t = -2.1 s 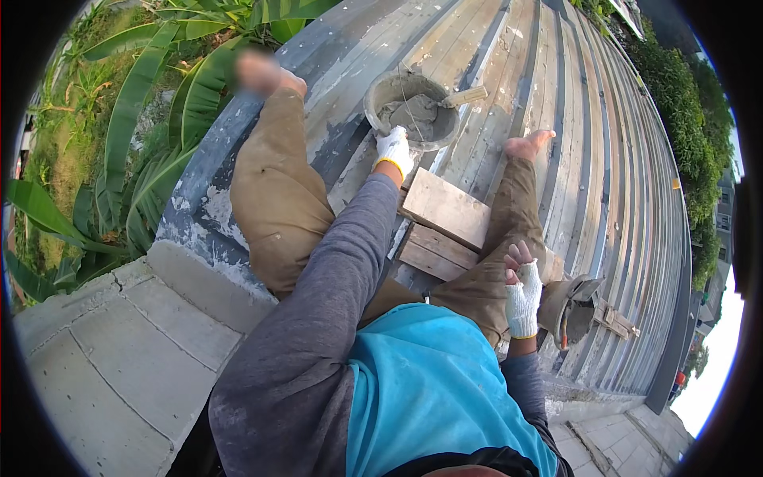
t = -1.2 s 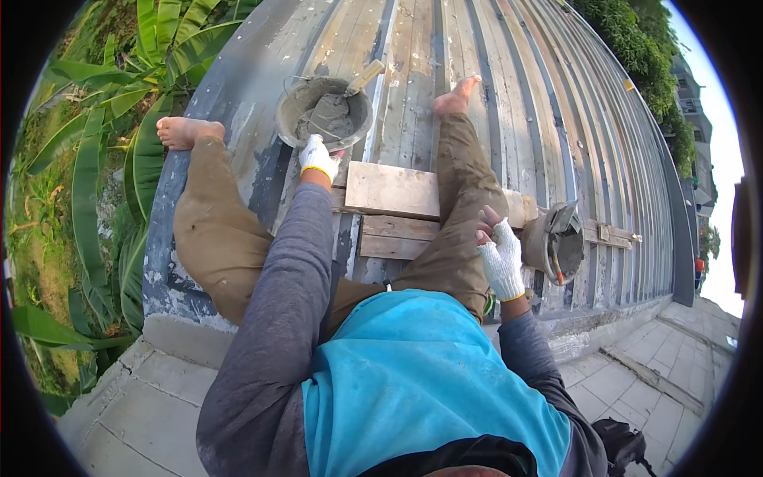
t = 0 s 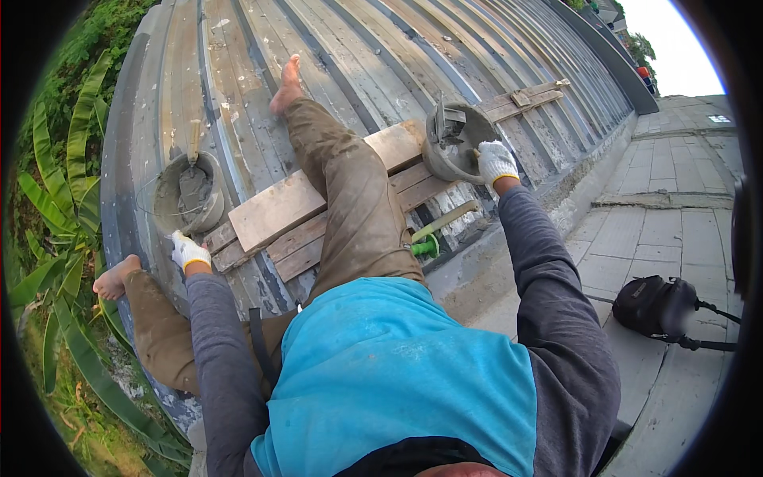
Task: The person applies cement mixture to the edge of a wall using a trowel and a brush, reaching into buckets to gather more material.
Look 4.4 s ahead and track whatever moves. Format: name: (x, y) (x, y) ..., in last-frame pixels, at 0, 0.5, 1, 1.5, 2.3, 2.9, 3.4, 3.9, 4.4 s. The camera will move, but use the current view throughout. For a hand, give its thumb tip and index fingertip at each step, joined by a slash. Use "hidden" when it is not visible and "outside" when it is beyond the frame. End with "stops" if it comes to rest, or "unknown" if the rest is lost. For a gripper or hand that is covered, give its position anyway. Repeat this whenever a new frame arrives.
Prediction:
wooden-handled paint brush: hidden hidden (477, 155) (490, 158) (516, 125) (80, 243) (147, 443) (173, 418) (194, 433)
left hand: (175, 227)/(181, 235) (164, 234)/(146, 248) (216, 209)/(203, 196) (308, 186)/(308, 182) (314, 170)/(308, 157) (123, 281)/(127, 259) (162, 437)/(159, 425) (185, 408)/(188, 403) (204, 423)/(208, 417)
right hand: (482, 149)/(484, 148) (482, 155)/(480, 153) (484, 170)/(489, 167) (499, 186)/(496, 185) (508, 128)/(506, 129) (133, 268)/(133, 247) (186, 327)/(171, 313) (224, 238)/(219, 224) (239, 208)/(236, 196)

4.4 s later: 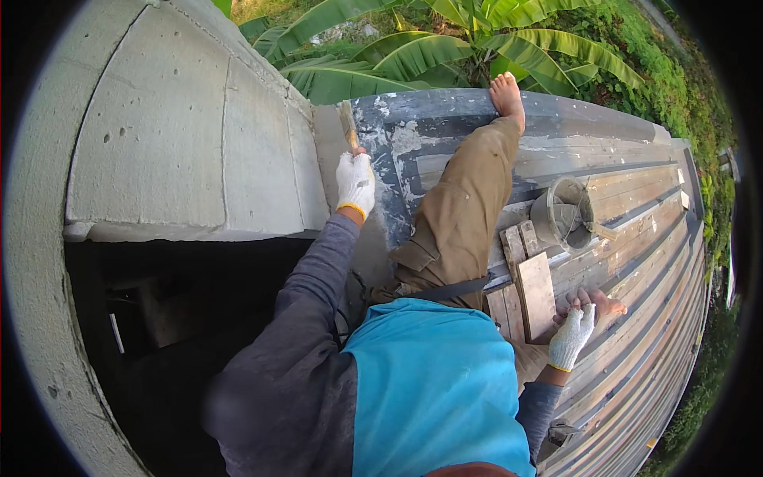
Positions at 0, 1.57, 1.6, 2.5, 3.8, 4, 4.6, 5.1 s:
wooden-handled paint brush: (349, 128) (468, 166) (501, 180) (615, 243) (581, 311) stops
left hand: (362, 148)/(365, 155) (452, 225)/(444, 194) (482, 236)/(473, 193) (255, 238)/(183, 260) (351, 290)/(352, 292) (353, 292)/(354, 292) (354, 293)/(355, 292) (345, 286)/(349, 289)
right hand: (578, 295)/(579, 287) (569, 291)/(566, 282) (560, 284)/(556, 276) (593, 262)/(591, 255) (562, 323)/(560, 329) stops

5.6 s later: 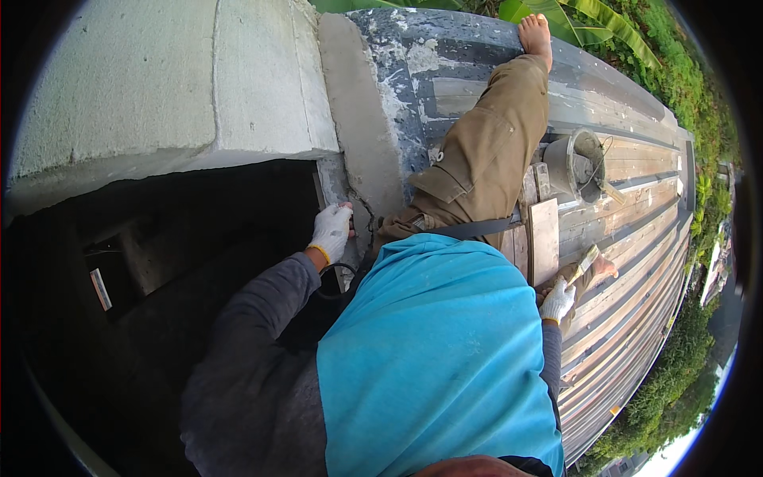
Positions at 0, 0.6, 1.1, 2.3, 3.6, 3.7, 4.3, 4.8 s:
wooden-handled paint brush: (583, 265) (584, 266) (584, 266) (579, 269) (587, 282) (588, 283) (582, 271) (591, 323)
left hand: (349, 204)/(350, 204) (335, 200)/(338, 202) (318, 189)/(321, 198) (322, 187)/(327, 198) (308, 115)/(263, 143) (309, 113)/(263, 141) (356, 140)/(308, 143) (620, 22)/outside
right hand: (562, 274)/(559, 280) (563, 275)/(559, 280) (563, 275)/(561, 280) (558, 277)/(555, 285) (569, 278)/(562, 284) (569, 279)/(563, 285) (562, 271)/(557, 277) (572, 319)/(565, 322)

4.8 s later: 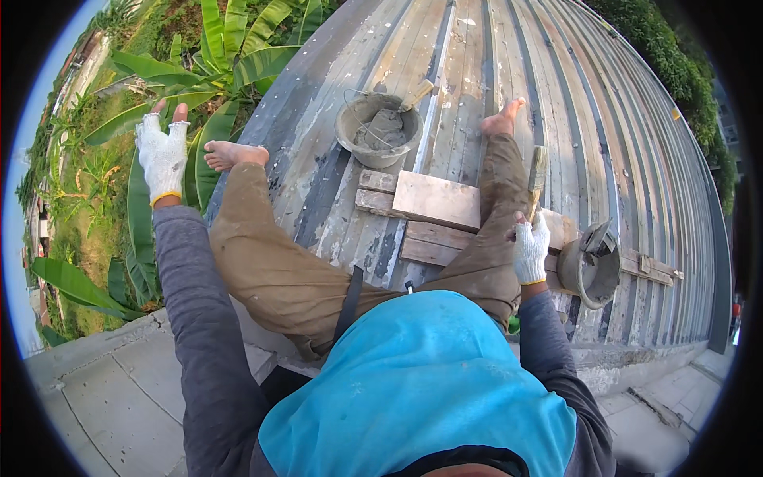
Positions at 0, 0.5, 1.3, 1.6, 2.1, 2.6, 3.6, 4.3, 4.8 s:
wooden-handled paint brush: (535, 181) (640, 270) (593, 269) (611, 266) (494, 65) (159, 287) (240, 292) (246, 325) (254, 344)
left hand: (183, 104)/(158, 103) (187, 160)/(185, 168) (193, 158)/(188, 164) (155, 155)/(150, 148) (388, 179)/(411, 183) (176, 305)/(188, 281) (260, 312)/(277, 313) (253, 324)/(268, 320) (260, 338)/(269, 333)
right hand: (518, 209)/(520, 216) (627, 288)/(624, 295) (595, 280)/(595, 278) (617, 274)/(619, 282) (521, 144)/(514, 117) (282, 268)/(265, 233) (401, 160)/(401, 142) (421, 149)/(416, 133) (423, 153)/(419, 138)

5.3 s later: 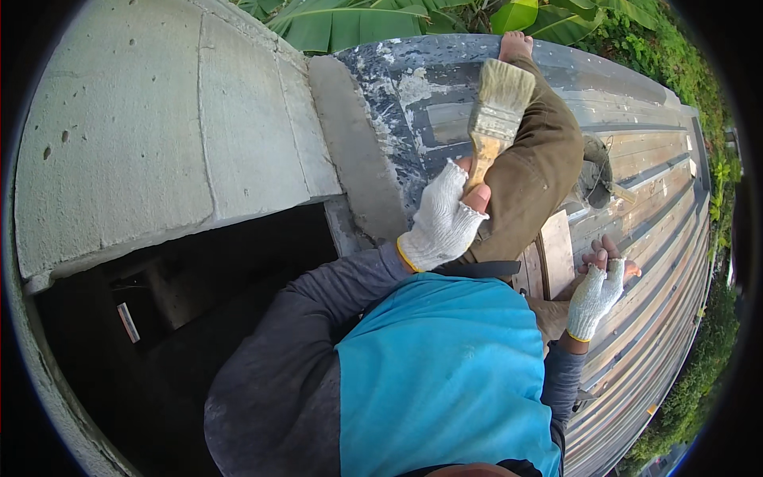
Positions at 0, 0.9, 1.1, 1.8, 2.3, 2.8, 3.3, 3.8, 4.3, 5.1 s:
wooden-handled paint brush: (495, 122) (584, 420) (563, 418) (537, 401) (656, 407) (385, 18) (378, 54) (405, 71) (428, 64) (451, 90)
left hand: (486, 186)/(485, 160) (524, 132)/(513, 93) (474, 75)/(444, 32) (519, 28)/(512, 11) (263, 194)/(171, 275) (182, 161)/(96, 268) (166, 179)/(101, 230) (166, 177)/(100, 261) (159, 185)/(98, 272) (163, 183)/(92, 268)
right hand: (604, 246)/(605, 234) (569, 423)/(564, 426) (555, 426)/(555, 428) (536, 409)/(534, 412) (549, 42)/(556, 40) (417, 59)/(427, 46) (404, 79)/(419, 77) (432, 114)/(444, 112) (432, 118)/(441, 109) (447, 164)/(458, 159)

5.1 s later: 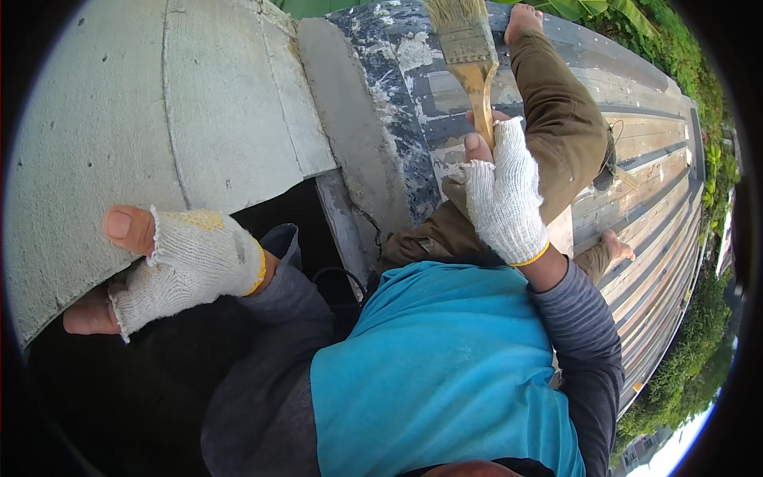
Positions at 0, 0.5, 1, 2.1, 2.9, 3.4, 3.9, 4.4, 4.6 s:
wooden-handled paint brush: (470, 60) (693, 255) (542, 403) (709, 196) outside (395, 152) (409, 154) (406, 133) (554, 44)
left hand: (120, 199)/(66, 307) outside (537, 14)/(526, 4) (103, 296)/(99, 381) (101, 209)/(52, 299) (97, 208)/(54, 302) (97, 213)/(53, 294) (96, 200)/(50, 294) (97, 210)/(56, 306)
right hand: (463, 142)/(474, 136) (663, 275)/(659, 264) (543, 414)/(541, 415) (659, 172)/(649, 147) (480, 35)/(490, 16) (433, 184)/(441, 181) (444, 191)/(454, 188) (441, 192)/(453, 191) (522, 123)/(510, 104)

